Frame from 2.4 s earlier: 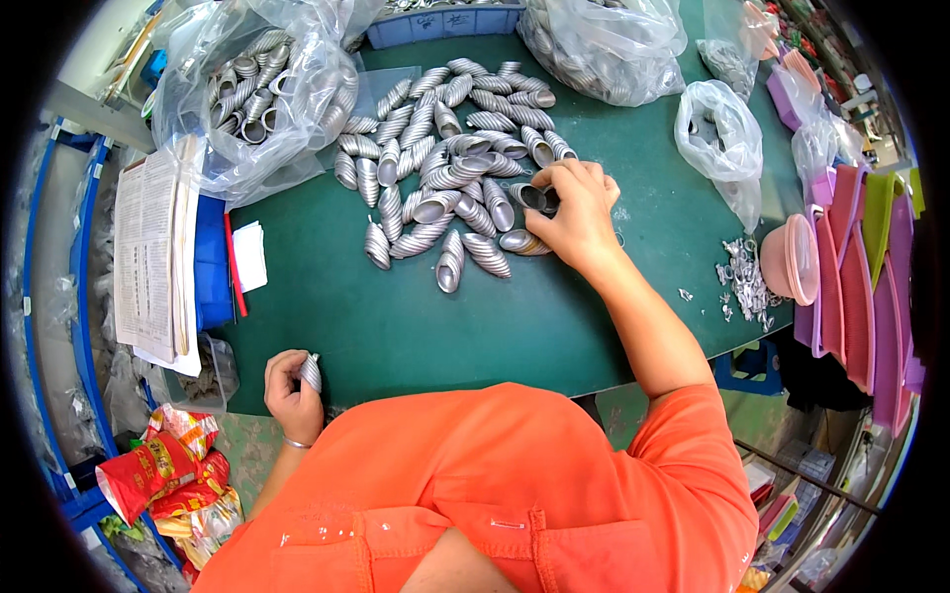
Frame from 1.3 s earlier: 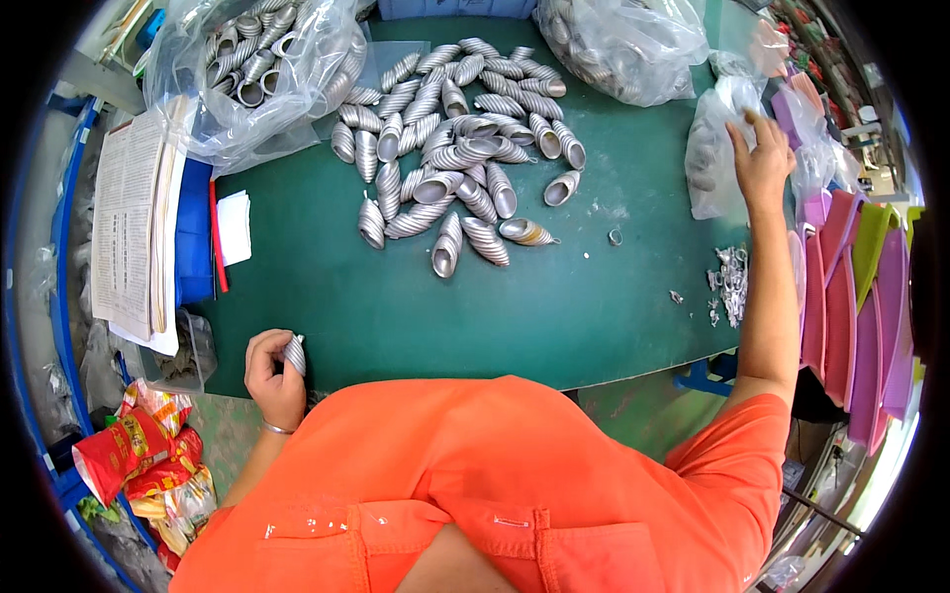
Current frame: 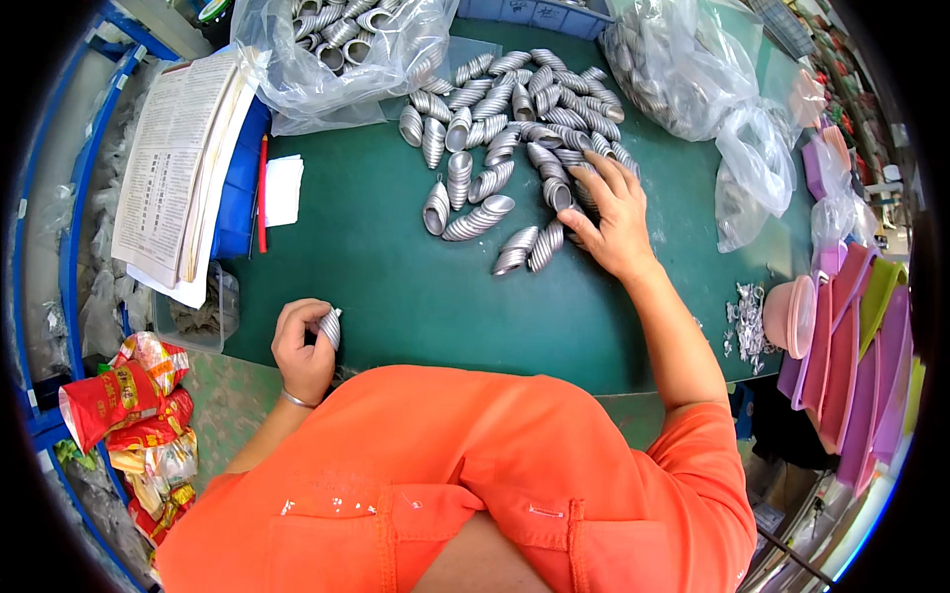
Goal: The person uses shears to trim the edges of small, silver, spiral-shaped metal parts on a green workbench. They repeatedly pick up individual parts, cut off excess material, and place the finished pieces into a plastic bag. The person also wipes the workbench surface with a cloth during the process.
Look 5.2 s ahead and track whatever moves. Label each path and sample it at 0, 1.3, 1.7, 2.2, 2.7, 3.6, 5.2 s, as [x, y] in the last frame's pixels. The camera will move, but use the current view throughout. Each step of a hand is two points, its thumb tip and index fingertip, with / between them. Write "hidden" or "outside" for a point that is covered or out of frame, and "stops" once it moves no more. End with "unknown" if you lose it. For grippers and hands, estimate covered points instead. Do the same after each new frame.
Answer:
short silver spiral metal part: [330, 328] [332, 330] [320, 326] [314, 313] [311, 314] [408, 276] [379, 238]
clear plastic container: [197, 308] [197, 308] [197, 308] [197, 308] [197, 308] [197, 308] [551, 307]
dark olive cloth: [196, 313] [196, 313] [196, 313] [196, 313] [196, 313] [196, 313] [594, 286]
silver spiral metal part: [546, 246] [534, 278] stops
left hand: [320, 324]/[325, 310] [321, 325]/[326, 312] [318, 317]/[314, 307] [316, 304]/[312, 292] [313, 304]/[308, 290] [371, 286]/[370, 270] [542, 325]/[512, 262]
right hand: [554, 220]/[568, 177] [594, 162]/[598, 138] [569, 247]/[577, 214] [650, 269]/[655, 264] [651, 255]/[657, 254] [420, 283]/[405, 261] [618, 318]/[636, 290]

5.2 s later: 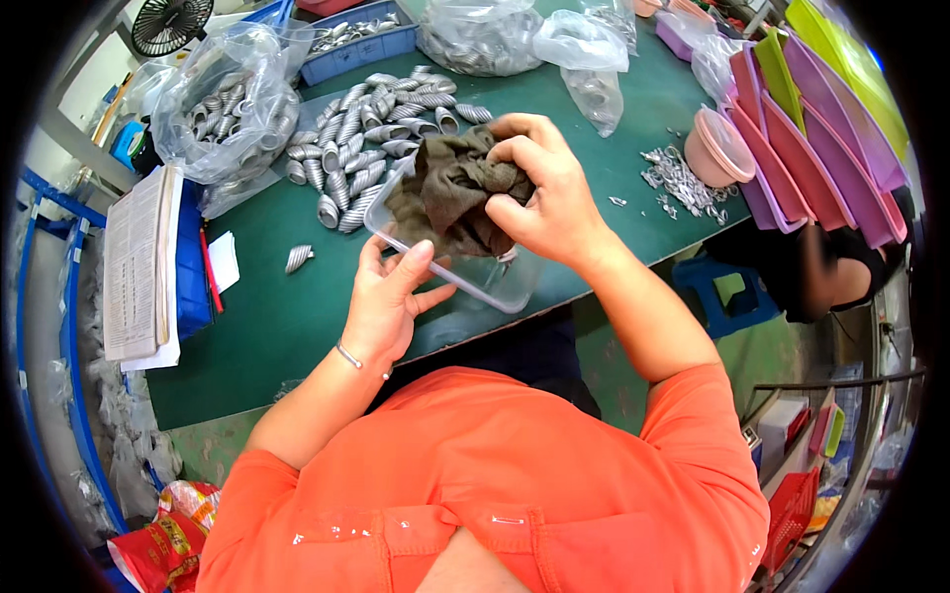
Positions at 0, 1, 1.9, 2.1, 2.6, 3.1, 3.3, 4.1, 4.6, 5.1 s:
clear plastic container: [453, 245] [605, 375] [549, 352] [554, 359] [560, 360] [540, 361] [524, 367] [513, 371] [502, 371] [487, 378]
dark olive cloth: [457, 193] [625, 218] [464, 145] [518, 121] [525, 148] [490, 189] [465, 285] [510, 193] [401, 183] [455, 331]
yellow-stained spiral metal part: [466, 197] [466, 197] [466, 197] [466, 197] [466, 197] [476, 250] [468, 207] [468, 207] hidden hidden
left hand: [429, 243]/[402, 224] [586, 373]/[569, 334] [488, 344]/[503, 342] [488, 345]/[506, 346] [489, 348]/[506, 348] [491, 355]/[500, 350] [465, 359]/[476, 352] [447, 370]/[465, 365] [436, 380]/[451, 369] [440, 382]/[450, 354]
right hand: [490, 203]/[487, 171] [649, 194]/[648, 180] [482, 158]/[472, 129] [518, 103]/[518, 87] [497, 136]/[475, 126] [528, 205]/[505, 186] [514, 283]/[486, 277] [534, 181]/[513, 168] [400, 187]/[389, 177] [477, 327]/[444, 321]

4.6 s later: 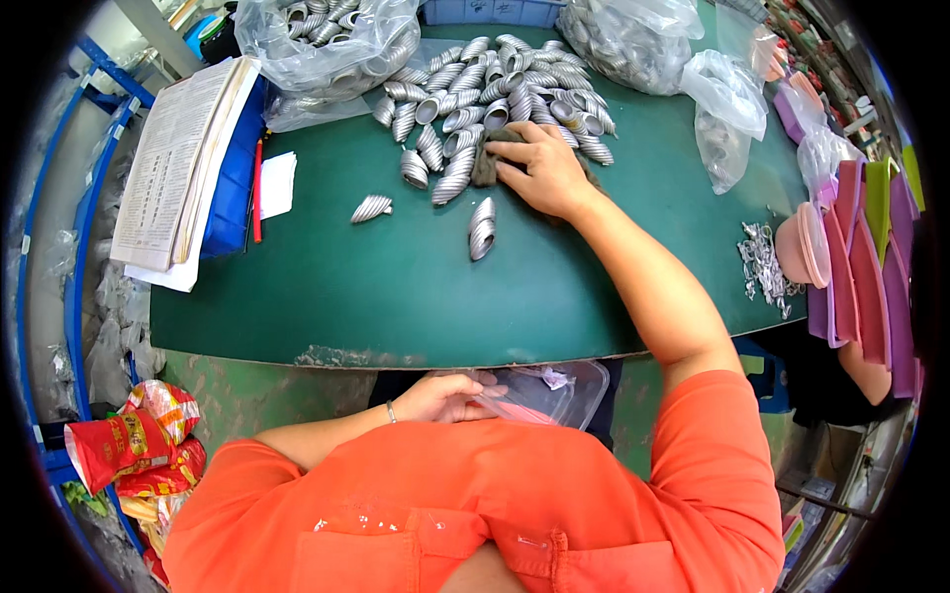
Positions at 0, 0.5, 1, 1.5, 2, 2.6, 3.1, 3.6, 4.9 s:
clear plastic container: [546, 394] [530, 390] [525, 379] [523, 378] [518, 377] [463, 376] [432, 379] [439, 379] [427, 376]
dark olive cloth: [505, 163] [518, 362] [491, 208] [484, 273] [695, 199] [436, 335] [442, 276] [478, 171] [411, 251]
silver spiral metal part: [481, 228] [481, 228] [492, 160] hidden hidden hidden hidden hidden hidden
long silver spiral metal part: [454, 175] [454, 175] [454, 175] [454, 175] [454, 175] [454, 175] [454, 175] [499, 129] [484, 146]
left hand: [477, 385]/[493, 376] [484, 390]/[499, 361] [475, 392]/[487, 373] [460, 394]/[481, 367] [464, 401]/[479, 372] [407, 415]/[415, 378] [384, 412]/[367, 372] [389, 413]/[371, 367] [381, 425]/[356, 371]
right hand: [504, 168]/[494, 152] [545, 347]/[515, 333] [529, 202]/[509, 182] [519, 270]/[495, 254] [686, 218]/[684, 197] [501, 295]/[476, 281] [468, 264]/[458, 252] [476, 184]/[466, 168] [448, 259]/[425, 247]

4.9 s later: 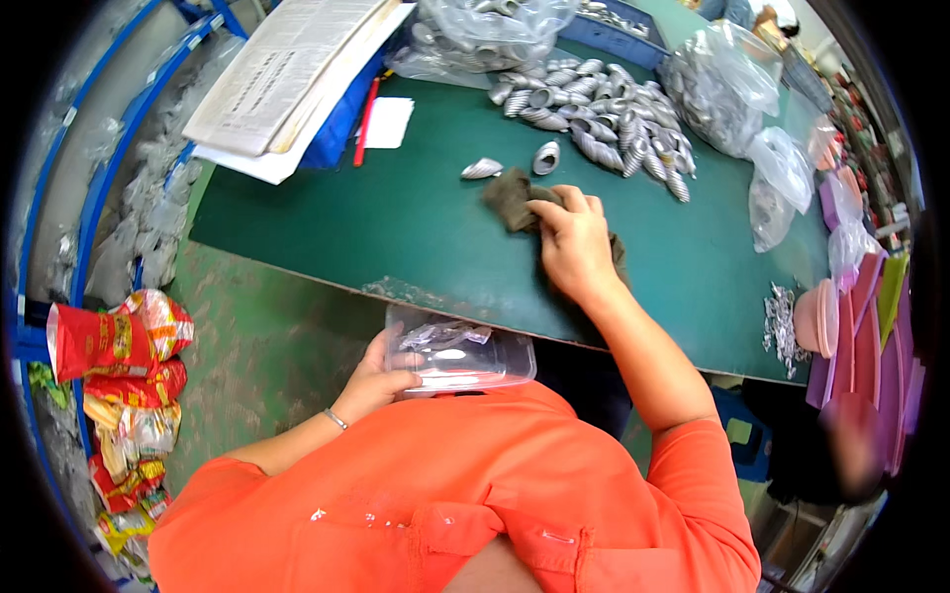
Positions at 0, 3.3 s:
short silver spiral metal part: [481, 169] [547, 148]
clear plastic container: [459, 351] [275, 170]
dark olive cloth: [531, 211] [268, 171]
left hand: [417, 379]/[400, 323] [167, 570]/outside
right hand: [536, 236]/[520, 219] [531, 191]/[530, 164]

